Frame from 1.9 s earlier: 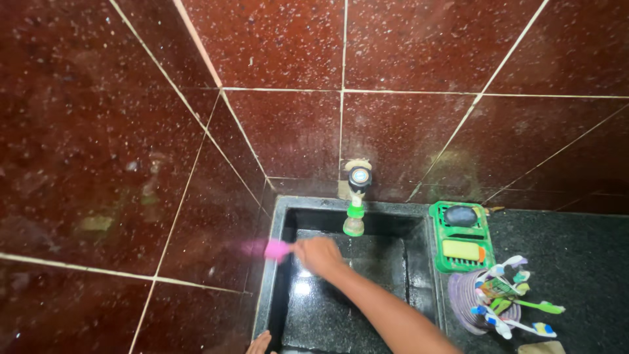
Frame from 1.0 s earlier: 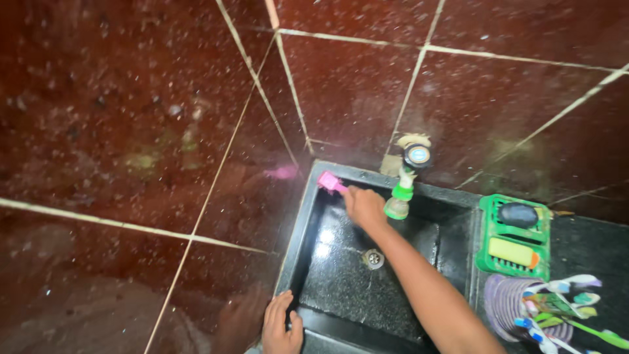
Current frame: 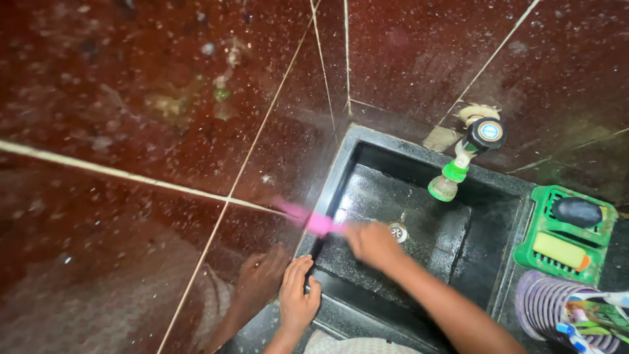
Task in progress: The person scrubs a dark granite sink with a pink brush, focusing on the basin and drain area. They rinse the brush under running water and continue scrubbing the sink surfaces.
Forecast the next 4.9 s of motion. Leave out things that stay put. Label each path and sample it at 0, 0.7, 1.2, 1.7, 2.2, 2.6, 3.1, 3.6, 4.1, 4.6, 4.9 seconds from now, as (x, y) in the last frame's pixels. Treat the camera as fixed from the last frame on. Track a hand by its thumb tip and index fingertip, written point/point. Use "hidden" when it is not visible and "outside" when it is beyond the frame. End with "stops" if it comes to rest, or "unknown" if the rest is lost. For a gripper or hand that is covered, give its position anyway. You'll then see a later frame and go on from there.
pink scrub brush: (325, 226) (352, 169) (352, 166) (327, 227) (326, 222) (321, 255) (321, 231) (356, 148) (436, 163) (380, 145) (495, 189)
left hand: (311, 277)/(309, 262) (311, 276)/(309, 262) (317, 263)/(315, 249) (312, 275)/(313, 269) (307, 279)/(308, 260) (308, 277)/(310, 258) (304, 276)/(307, 257) (305, 275)/(308, 258) stops
right hand: (347, 231)/(354, 230) (364, 185)/(368, 184) (362, 181)/(369, 185) (347, 239)/(351, 229) (347, 230)/(355, 225) (343, 254)/(346, 241) (344, 234)/(352, 237) (365, 161)/(374, 162) (436, 189)/(443, 191) (390, 156)/(394, 160) (498, 205)/(494, 207)

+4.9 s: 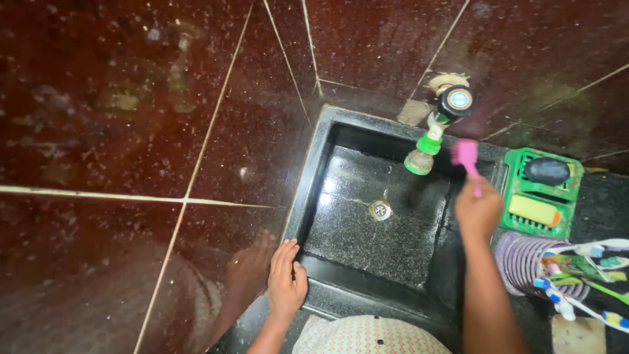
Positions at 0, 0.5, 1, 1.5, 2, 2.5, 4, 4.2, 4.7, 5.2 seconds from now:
pink scrub brush: (468, 159) (400, 139) (414, 137) (387, 134) (339, 116) (327, 111) (327, 118) (319, 145) (324, 126) (324, 130)
right hand: (472, 174)/(468, 176) (407, 170)/(409, 171) (423, 171)/(421, 172) (392, 153)/(395, 154) (353, 127)/(356, 129) (338, 122)/(345, 124) (340, 126)/(347, 130) (330, 155)/(337, 155) (331, 130)/(340, 131) (330, 141)/(337, 141)

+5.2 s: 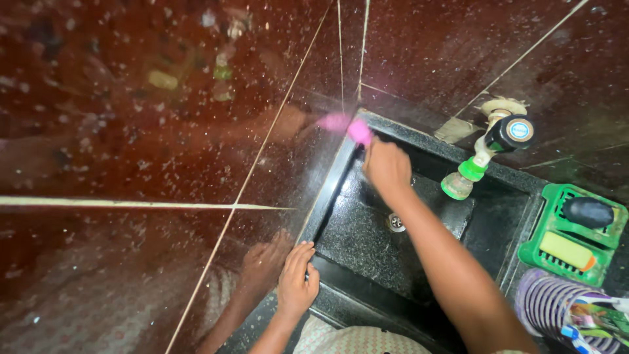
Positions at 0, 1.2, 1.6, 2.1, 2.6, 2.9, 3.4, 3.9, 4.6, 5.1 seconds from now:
pink scrub brush: (362, 135) (364, 139) (345, 182) (429, 151) (376, 130) (442, 156) (444, 161) (493, 179) (336, 252) (374, 201)
left hand: (309, 265)/(312, 251) (308, 266)/(308, 268) (308, 268)/(307, 272) (308, 268)/(307, 272) (309, 268)/(309, 274) (310, 268)/(310, 273) (314, 268)/(314, 272) (315, 267)/(315, 271) (310, 270)/(310, 274) (309, 267)/(309, 271)
right hand: (367, 147)/(373, 148) (370, 160)/(377, 159) (358, 197)/(369, 198) (430, 168)/(435, 172) (389, 146)/(392, 145) (448, 176)/(449, 174) (448, 189)/(451, 191) (480, 201)/(483, 196) (356, 261)/(353, 253) (384, 207)/(389, 209)

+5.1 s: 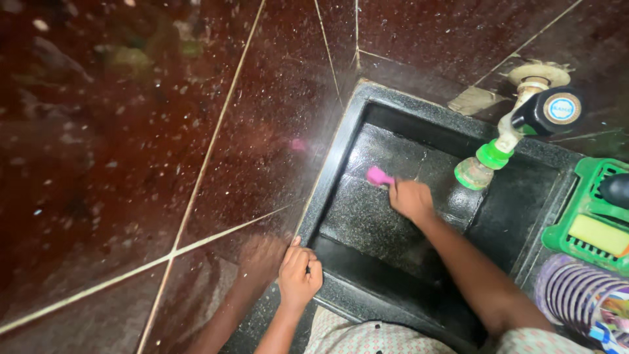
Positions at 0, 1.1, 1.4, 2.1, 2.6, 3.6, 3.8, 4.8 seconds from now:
pink scrub brush: (381, 178) (335, 230) (388, 189) (369, 236) (412, 211) (381, 221) (347, 235) (410, 202)
left hand: (310, 257)/(311, 262) (312, 257)/(312, 262) (313, 257)/(314, 263) (318, 259)/(319, 263) (322, 262)/(322, 266) (330, 259)/(331, 247) stops
right hand: (392, 185)/(398, 186) (353, 236)/(352, 236) (390, 211)/(391, 211) (390, 242)/(389, 241) (418, 230)/(421, 236) (398, 244)/(398, 244) (373, 244)/(373, 242) (434, 214)/(432, 210)

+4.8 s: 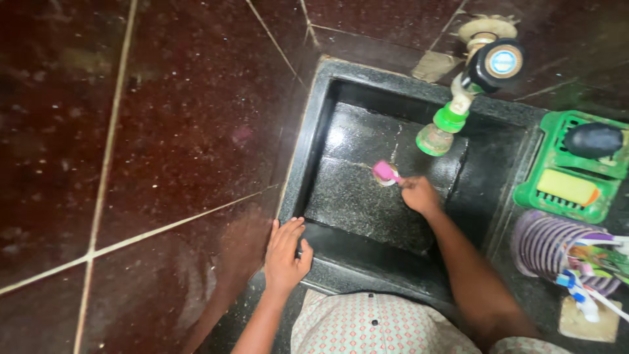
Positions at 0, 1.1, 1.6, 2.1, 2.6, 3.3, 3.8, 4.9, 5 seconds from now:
pink scrub brush: (387, 173) (335, 202) (370, 163) (416, 151) (403, 169) (374, 175) (348, 126) (343, 162) (335, 191)
right hand: (411, 183)/(410, 178) (358, 208)/(360, 208) (387, 174)/(390, 180) (417, 174)/(417, 177) (417, 189)/(415, 187) (385, 188)/(388, 194) (363, 140)/(363, 140) (361, 164)/(363, 169) (360, 183)/(363, 187)

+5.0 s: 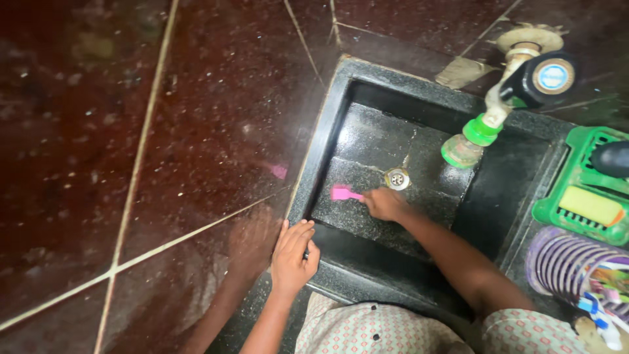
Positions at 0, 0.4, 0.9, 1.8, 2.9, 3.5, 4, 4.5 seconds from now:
pink scrub brush: (345, 194) (366, 180) (393, 172) (380, 207) (398, 143) (386, 125) (397, 144) (407, 163)
right hand: (371, 188)/(373, 192) (395, 178)/(397, 184) (410, 192)/(408, 191) (402, 217)/(400, 220) (398, 164)/(402, 172) (396, 140)/(400, 148) (436, 177)/(434, 178) (433, 167)/(438, 165)

